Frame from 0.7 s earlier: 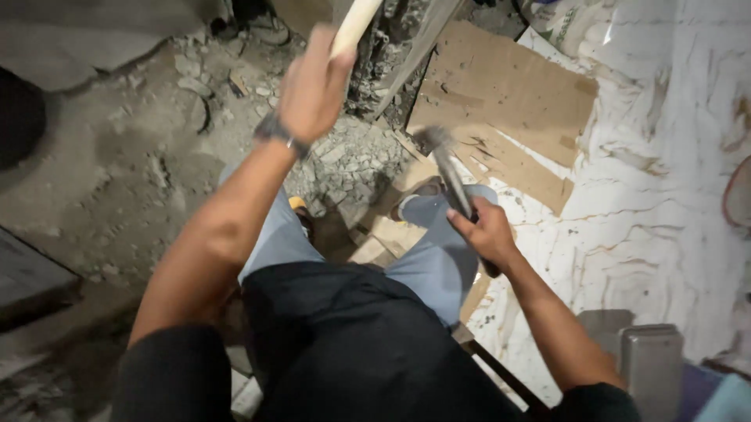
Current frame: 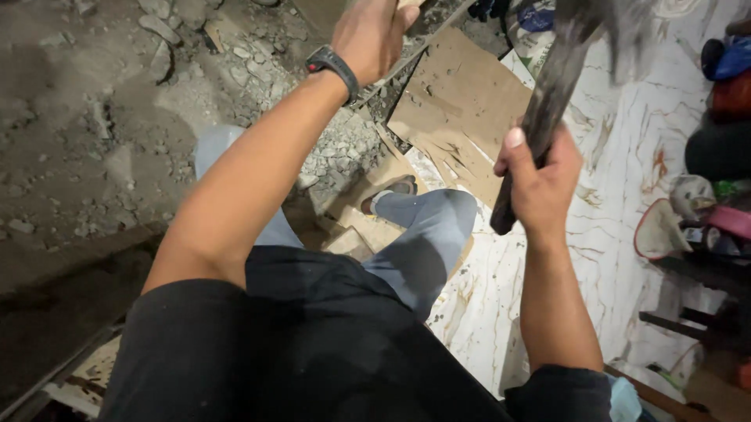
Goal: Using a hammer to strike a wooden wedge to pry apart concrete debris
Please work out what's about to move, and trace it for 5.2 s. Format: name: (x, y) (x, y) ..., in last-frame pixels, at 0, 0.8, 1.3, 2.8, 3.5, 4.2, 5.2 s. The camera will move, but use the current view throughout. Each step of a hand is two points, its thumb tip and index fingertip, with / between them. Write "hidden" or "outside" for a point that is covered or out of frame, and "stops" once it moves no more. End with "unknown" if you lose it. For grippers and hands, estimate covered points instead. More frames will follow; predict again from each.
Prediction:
claw hammer with dark handle: (554, 88) (562, 26) (592, 29) (594, 1) (546, 5) (564, 14) (640, 10)
pale wooden wedge stick: (406, 6) (413, 9) (408, 9) (427, 9) (430, 6) (420, 10) (428, 12)
left hand: (406, 9)/(404, 7) (410, 18)/(405, 20) (415, 9)/(411, 5) (415, 27)/(410, 2) (415, 25)/(412, 9) (414, 19)/(412, 17) (415, 27)/(414, 16)
right hand: (515, 135)/(520, 130) (530, 53)/(555, 42) (577, 41)/(572, 67) (559, 27)/(601, 19) (537, 27)/(583, 31) (535, 40)/(569, 42) outside/(619, 16)

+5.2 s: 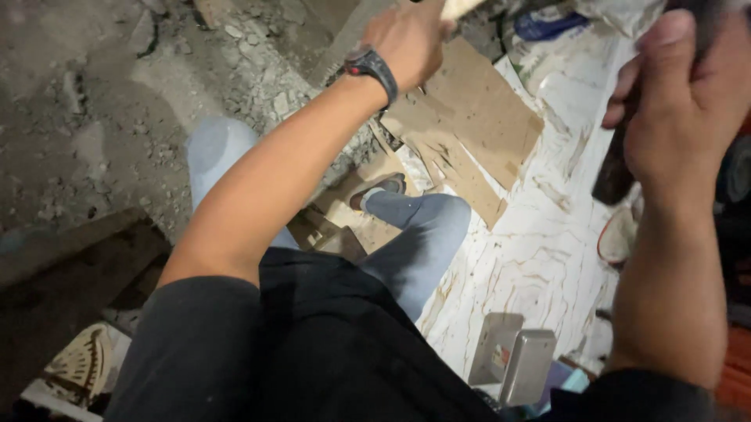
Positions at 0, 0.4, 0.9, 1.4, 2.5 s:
claw hammer with dark handle: (681, 35) (591, 51) (531, 72) (447, 211) (553, 65)
pale wooden wedge stick: (455, 9) outside (438, 9) (377, 132) hidden
left hand: (440, 24)/(440, 12) (434, 24)/(436, 7) (417, 28)/(425, 21) (368, 153)/(363, 140) (428, 18)/(419, 19)
right hand: (668, 22)/(656, 38) (584, 39)/(580, 66) (520, 76)/(526, 97) (437, 217)/(442, 236) (537, 86)/(536, 113)

